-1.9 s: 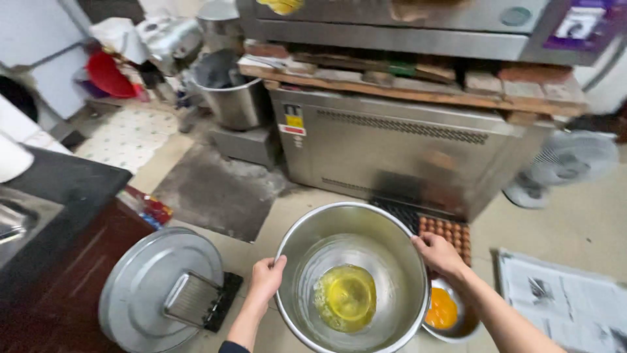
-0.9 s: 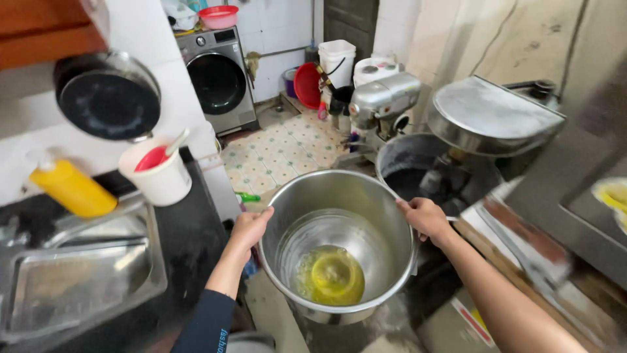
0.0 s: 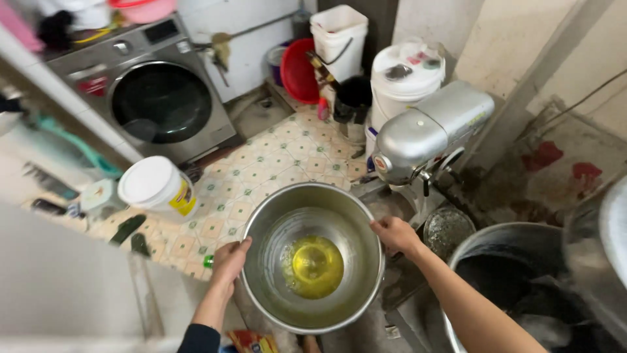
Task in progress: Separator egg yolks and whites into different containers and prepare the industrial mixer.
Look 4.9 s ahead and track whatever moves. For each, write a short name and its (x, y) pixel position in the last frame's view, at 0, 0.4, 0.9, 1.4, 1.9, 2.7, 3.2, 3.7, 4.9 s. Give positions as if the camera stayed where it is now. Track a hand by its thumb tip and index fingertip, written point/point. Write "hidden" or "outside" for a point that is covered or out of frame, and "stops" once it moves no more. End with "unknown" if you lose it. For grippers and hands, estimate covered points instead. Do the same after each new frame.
steel mixing bowl: (312, 258) (324, 231) (342, 230) (344, 232) (346, 220) stops
left hand: (249, 238)/(252, 253) (281, 210)/(275, 215) (312, 211)/(309, 214) (315, 212)/(312, 214) (300, 154)/(300, 149) outside outside outside outside
right hand: (372, 221)/(379, 228) (372, 222)/(375, 229) (379, 235)/(381, 239) (379, 233)/(382, 237) (323, 150)/(322, 153) outside outside outside outside

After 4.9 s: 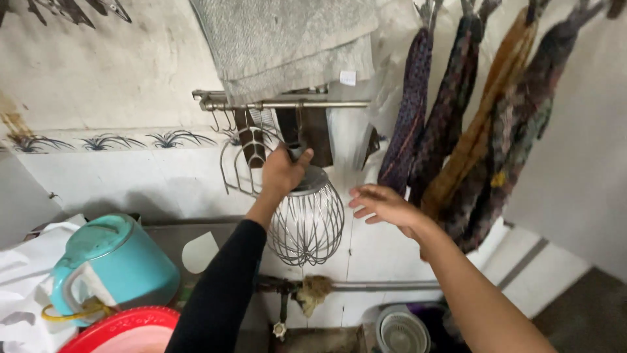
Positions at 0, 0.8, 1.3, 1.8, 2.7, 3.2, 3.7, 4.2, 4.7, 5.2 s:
wire whisk attachment: (305, 211) outside hidden hidden hidden hidden hidden hidden hidden hidden
left hand: (311, 151)/(293, 153) outside unknown
right hand: (357, 196)/(353, 194) outside unknown

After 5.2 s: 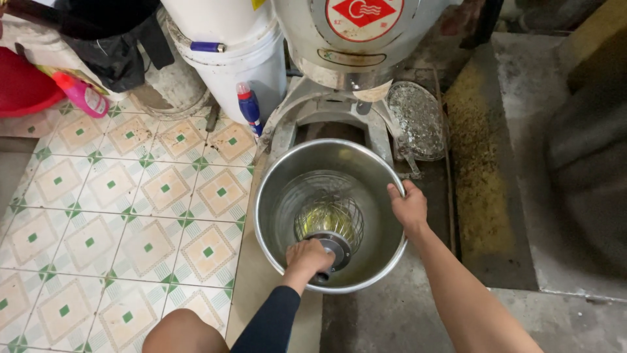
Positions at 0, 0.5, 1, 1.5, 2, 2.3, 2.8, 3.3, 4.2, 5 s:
steel mixing bowl: (331, 216) (332, 219) (329, 225) (334, 175) (341, 147) (341, 141) (341, 139) (342, 137) (345, 141) (348, 133)
wire whisk attachment: (328, 231) (350, 146) stops
left hand: (331, 251)/(320, 257) (288, 174)/(278, 173) (264, 195)/(259, 200) (264, 143)/(260, 152) (273, 117)/(266, 128) (275, 110)/(268, 119) (275, 107)/(267, 117) (278, 109)/(272, 124) (281, 107)/(272, 116) (286, 104)/(280, 112)
right hand: (390, 186)/(393, 194) (389, 187)/(396, 199) (405, 202)/(400, 212) (428, 155)/(417, 163) (424, 113)/(414, 121) (421, 103)/(407, 110) (421, 95)/(408, 102) (419, 98)/(408, 107) (424, 105)/(418, 124) (428, 108)/(421, 128)

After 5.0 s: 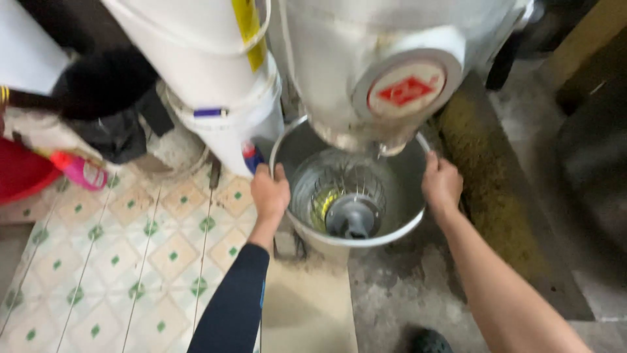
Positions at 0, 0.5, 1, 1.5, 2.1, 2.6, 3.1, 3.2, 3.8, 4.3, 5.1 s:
steel mixing bowl: (351, 184) (370, 175) (374, 202) stops
wire whisk attachment: (349, 204) (349, 204) (365, 206) (384, 218) (374, 211) (378, 212) (390, 211) (391, 211) (397, 212) (401, 214) (399, 205)
left hand: (280, 163)/(274, 171) (311, 162)/(299, 138) (345, 242)/(380, 227) (396, 233)/(396, 208) (375, 204)/(363, 176) (345, 206)/(334, 181) (345, 186)/(355, 184) (344, 179)/(354, 180) (352, 172)/(356, 166) (355, 166)/(359, 167) (356, 144)/(352, 143)
right hand: (433, 148)/(428, 168) (428, 188)/(451, 165) (415, 208)/(421, 178) (413, 188)/(420, 172) (381, 186)/(378, 168) (394, 180)/(390, 165) (405, 171)/(393, 158) (406, 172)/(393, 162) (415, 166)/(405, 159) (423, 168)/(413, 158) (421, 159)/(417, 154)

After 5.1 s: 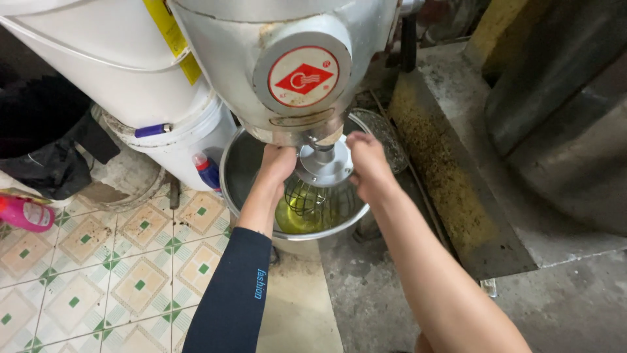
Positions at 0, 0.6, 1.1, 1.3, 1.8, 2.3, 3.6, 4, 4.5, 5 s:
wire whisk attachment: (321, 176) (336, 179) stops
mixer bowl-lift crank handle: hidden hidden hidden hidden hidden hidden (349, 81) (344, 81) (342, 78) (341, 57)
left hand: (291, 132)/(290, 132) (295, 151)/(298, 142) (245, 149)/(248, 138) (177, 165)/(164, 138) outside outside outside outside outside outside
right hand: (350, 137)/(348, 133) (319, 185)/(324, 186) (250, 166)/(238, 167) (162, 150)/(149, 163) outside outside (336, 84)/(347, 81) (336, 83)/(344, 81) (343, 74)/(353, 74) (340, 58)/(351, 61)

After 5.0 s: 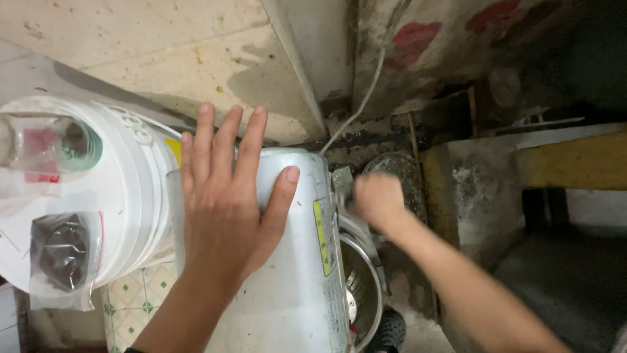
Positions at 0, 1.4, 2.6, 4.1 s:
mixer bowl-lift crank handle: (359, 201) (350, 180) (352, 221) outside
left hand: (293, 175)/(259, 117) (289, 167)/(249, 106) (290, 165)/(247, 100) outside/(301, 339)
right hand: (357, 207)/(367, 205) (353, 183)/(361, 181) (347, 227)/(360, 218) outside

